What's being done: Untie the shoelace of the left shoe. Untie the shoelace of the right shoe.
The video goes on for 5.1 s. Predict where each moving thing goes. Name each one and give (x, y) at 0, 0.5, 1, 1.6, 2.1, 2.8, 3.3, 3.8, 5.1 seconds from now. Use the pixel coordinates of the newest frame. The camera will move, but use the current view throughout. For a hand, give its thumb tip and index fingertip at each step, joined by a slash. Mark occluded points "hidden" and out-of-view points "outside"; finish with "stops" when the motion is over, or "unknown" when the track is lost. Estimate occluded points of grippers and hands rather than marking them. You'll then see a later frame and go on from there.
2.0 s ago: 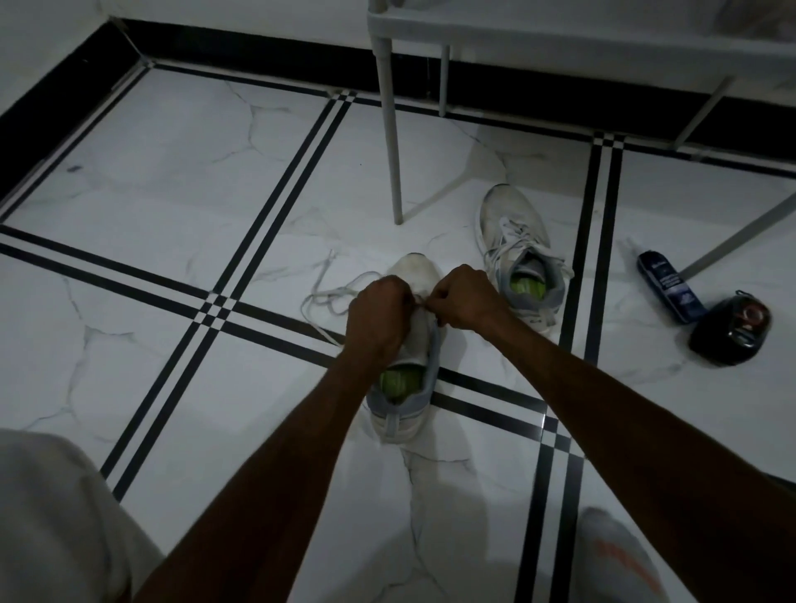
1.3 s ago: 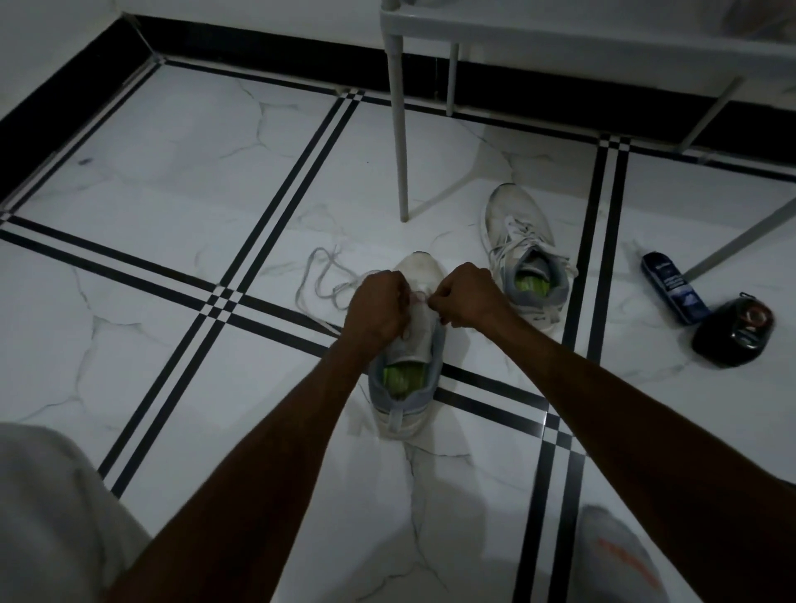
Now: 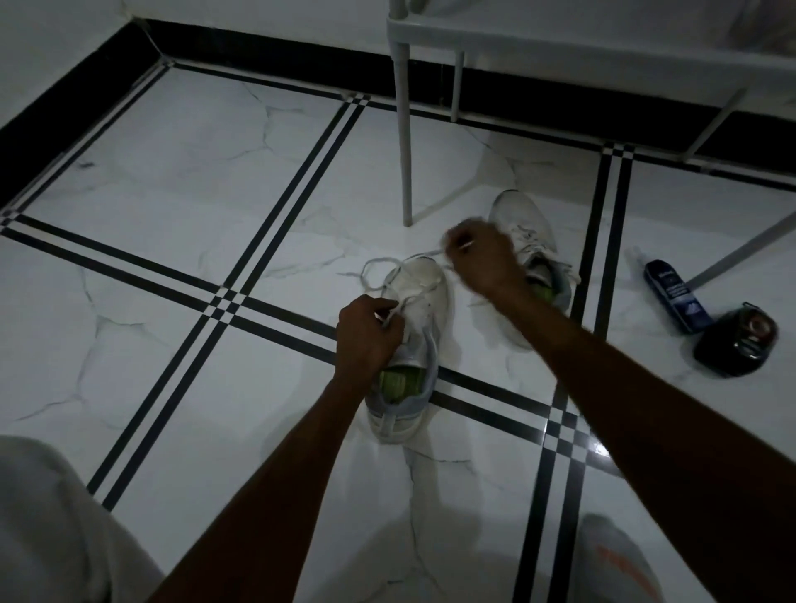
white sneaker with green insole: (532, 259) (532, 259) (532, 259) (532, 259) (532, 259) (532, 259) (532, 259) (532, 259) (520, 285)
white shoelace: (404, 272) (399, 269) (391, 268) (390, 258) (402, 226) (629, 78) outside outside (773, 411)
left hand: (398, 312)/(396, 302) (392, 307)/(391, 323) (397, 303)/(401, 312) (391, 305)/(393, 324) (445, 285)/(424, 260) (500, 138)/(509, 135) (509, 210)/(540, 184) (661, 389)/(659, 370) (433, 325)/(422, 281)
right hand: (455, 243)/(452, 246) (462, 248)/(463, 246) (410, 302)/(410, 298) (423, 273)/(430, 275) (430, 248)/(425, 246) (505, 201)/(494, 193) (603, 193)/(575, 203) (688, 340)/(673, 348) (527, 312)/(550, 280)

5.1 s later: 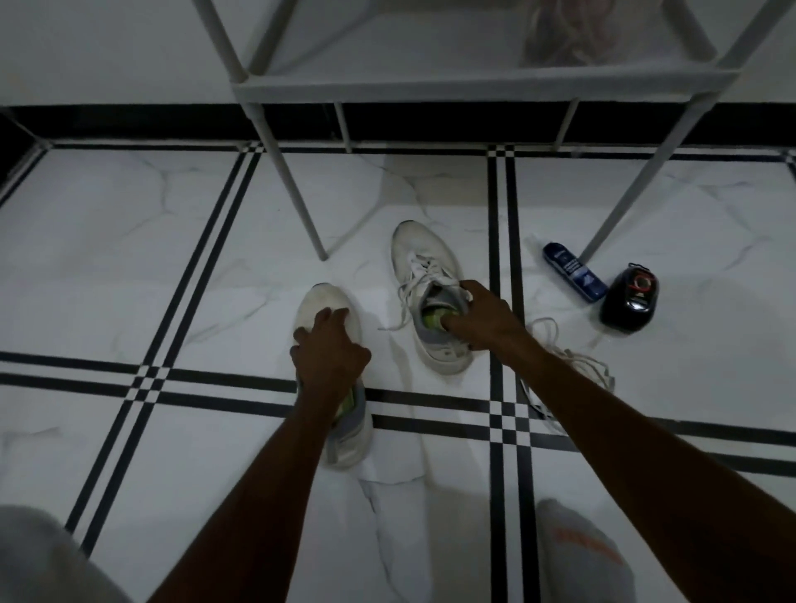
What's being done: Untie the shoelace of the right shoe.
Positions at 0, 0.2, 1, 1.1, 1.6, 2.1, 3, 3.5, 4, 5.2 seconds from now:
white sneaker with green insole: (333, 375) (314, 364) (301, 360) stops
white sneaker with green insole: (430, 296) (421, 323) (413, 344) (413, 344) (413, 344) (413, 342) (405, 342) (405, 342) (408, 338) (412, 337)
white shoelace: (424, 279) (424, 279) (412, 324) (413, 324) (417, 316) (413, 314) (405, 314) (406, 310) stops
left hand: (361, 353)/(342, 312) (347, 344)/(335, 301) (390, 326)/(388, 331) (360, 336)/(364, 331) (348, 319)/(325, 304) (402, 339)/(393, 340) (353, 272)/(367, 299) (335, 292)/(303, 274) (394, 327)/(377, 305) (363, 309)/(349, 292)
right hand: (443, 319)/(459, 284) (429, 355)/(447, 316) (435, 333)/(438, 335) (456, 330)/(460, 331) (506, 281)/(514, 278) (419, 342)/(438, 343) (423, 279)/(424, 305) (463, 298)/(498, 288) (414, 328)/(431, 297) (437, 323)/(442, 324)

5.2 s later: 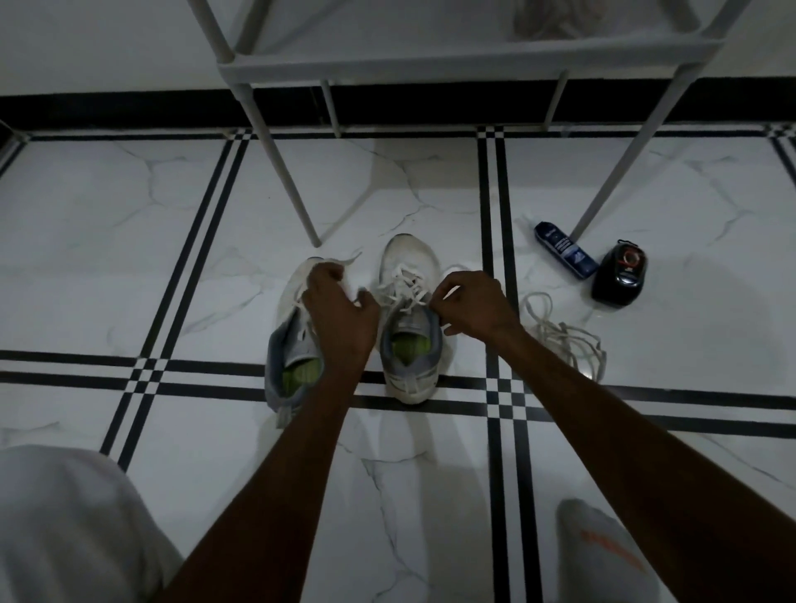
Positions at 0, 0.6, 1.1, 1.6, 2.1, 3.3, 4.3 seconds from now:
left hand: (359, 292)/(345, 276) (333, 276)/(311, 256) (327, 263)/(294, 258) (385, 308)/(384, 308) (382, 312)/(380, 312) (397, 312)/(386, 305) (414, 296)/(404, 275)
right hand: (433, 304)/(438, 304) (433, 301)/(440, 304) (433, 301)/(440, 304) (401, 314)/(409, 312) (393, 316)/(404, 302) (410, 318)/(431, 302) (425, 302)/(434, 313)

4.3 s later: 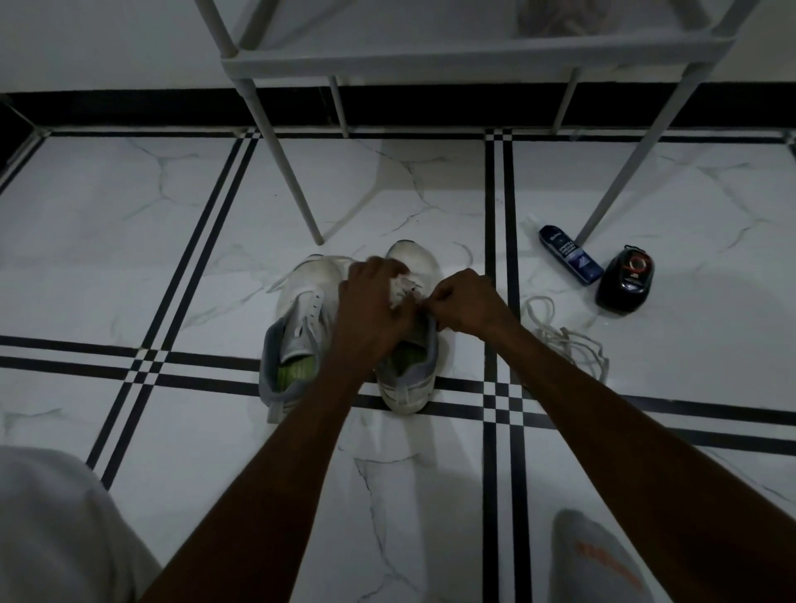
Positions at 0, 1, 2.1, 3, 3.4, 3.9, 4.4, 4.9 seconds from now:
left hand: (412, 295)/(403, 273) (302, 271)/(297, 268) (384, 299)/(381, 311) (376, 305)/(373, 313) (379, 306)/(374, 316) (373, 309)/(370, 316) (372, 310)/(370, 318) (391, 311)/(379, 306)
right hand: (423, 302)/(431, 313) (426, 300)/(434, 312) (406, 305)/(410, 307) (410, 284)/(413, 283) (488, 243)/(493, 235) (402, 309)/(403, 302) (440, 278)/(437, 284) (390, 330)/(415, 315)

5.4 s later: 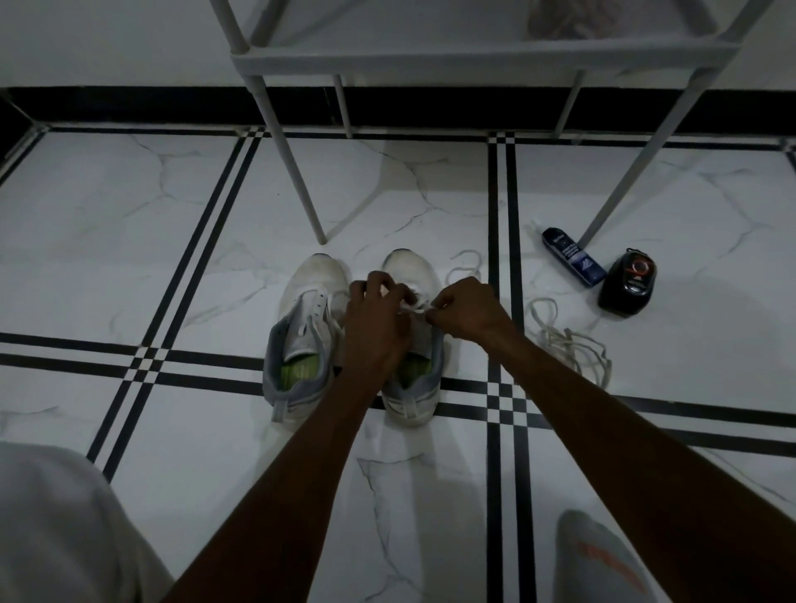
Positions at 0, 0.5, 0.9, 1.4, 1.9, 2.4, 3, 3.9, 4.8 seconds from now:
white shoelace: (417, 300) (409, 295) (404, 295) (410, 299) (409, 298) (397, 294) (393, 294) (400, 295) (427, 300)
left hand: (402, 326)/(407, 300) (378, 283)/(367, 268) (367, 280)/(362, 275) (416, 312)/(417, 303) (411, 313)/(412, 303) (396, 287)/(358, 270) (374, 312)/(372, 319) (382, 315)/(378, 319) (373, 321)/(371, 320)
right hand: (426, 314)/(434, 314) (426, 304)/(443, 319) (431, 303)/(448, 319) (422, 302)/(444, 323) (419, 302)/(437, 321) (419, 307)/(440, 321) (433, 288)/(440, 291) (396, 319)/(403, 313) (473, 262)/(497, 252)

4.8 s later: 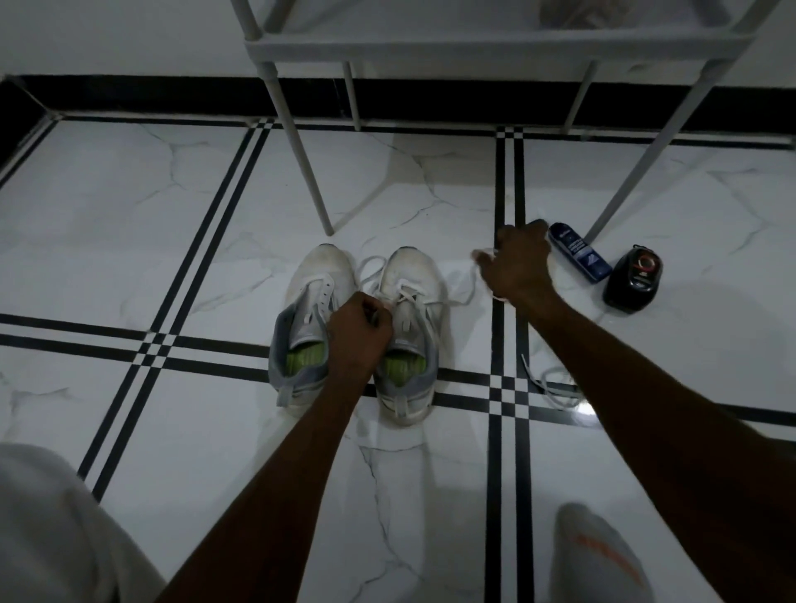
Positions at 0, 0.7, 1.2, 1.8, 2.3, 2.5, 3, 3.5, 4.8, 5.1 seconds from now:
white shoelace: (432, 291) (421, 292) (407, 293) (394, 293) (397, 291) (398, 293) (409, 294) (398, 294) (423, 291) (403, 295)
left hand: (378, 310)/(376, 310) (399, 313)/(403, 283) (346, 269)/(346, 270) (315, 256)/(312, 259) (348, 259)/(340, 261) (362, 255)/(339, 237) (423, 299)/(415, 287) (415, 302)/(387, 287) (383, 308)/(381, 312) (384, 308)/(380, 311)
right hand: (479, 254)/(503, 245) (430, 312)/(445, 316) (436, 302)/(453, 313) (438, 305)/(452, 316) (437, 301)/(451, 317) (436, 300)/(451, 316) (433, 300)/(449, 318) (431, 305)/(449, 316) (520, 235)/(534, 227) (411, 305)/(411, 312)

